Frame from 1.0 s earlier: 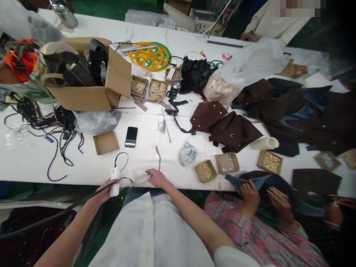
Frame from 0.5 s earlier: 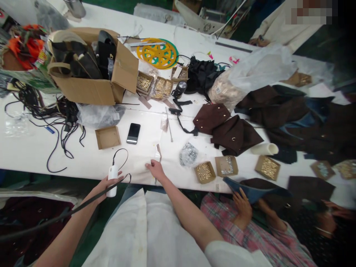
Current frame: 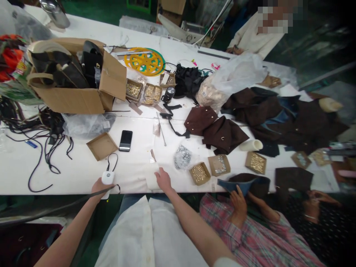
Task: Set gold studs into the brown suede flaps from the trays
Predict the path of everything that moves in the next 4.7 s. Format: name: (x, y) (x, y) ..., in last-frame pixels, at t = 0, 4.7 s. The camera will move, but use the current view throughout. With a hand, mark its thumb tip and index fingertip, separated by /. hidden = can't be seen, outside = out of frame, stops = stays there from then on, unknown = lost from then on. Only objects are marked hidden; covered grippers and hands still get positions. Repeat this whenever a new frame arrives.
translucent white sheet: (152, 179) (169, 171)
left hand: (114, 184)/(107, 180) (165, 170)/(162, 175)
right hand: (157, 173)/(158, 172) (230, 153)/(242, 163)

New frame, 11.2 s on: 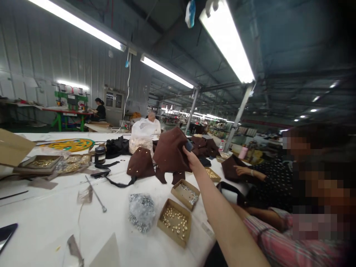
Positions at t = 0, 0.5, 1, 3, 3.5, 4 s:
brown suede piece with blue lining: (171, 153) (172, 200) outside outside outside outside
right hand: (182, 147)/(178, 148) (191, 181)/(182, 181) outside outside/(77, 244) outside outside

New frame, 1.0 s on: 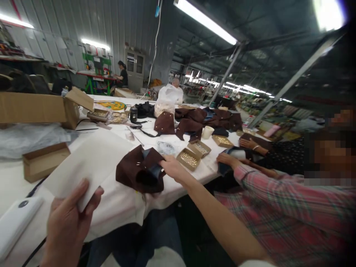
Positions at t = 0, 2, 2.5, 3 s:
translucent white sheet: hidden (140, 160) (144, 161) (151, 157)
brown suede piece with blue lining: (141, 170) (149, 181) (149, 181) (155, 182)
right hand: (156, 160)/(159, 167) (155, 164)/(143, 146) (154, 177)/(149, 164) (161, 173)/(155, 157)

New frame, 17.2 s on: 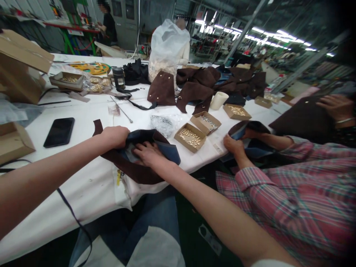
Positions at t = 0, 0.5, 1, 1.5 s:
translucent white sheet: (131, 153) (134, 154) (134, 156) (137, 160)
left hand: (123, 144)/(126, 139) (124, 148)/(126, 143) (123, 145)/(128, 140) (123, 149)/(122, 145)
right hand: (134, 161)/(134, 154) (137, 153)/(135, 149) (135, 154)/(131, 137) (139, 145)/(135, 145)

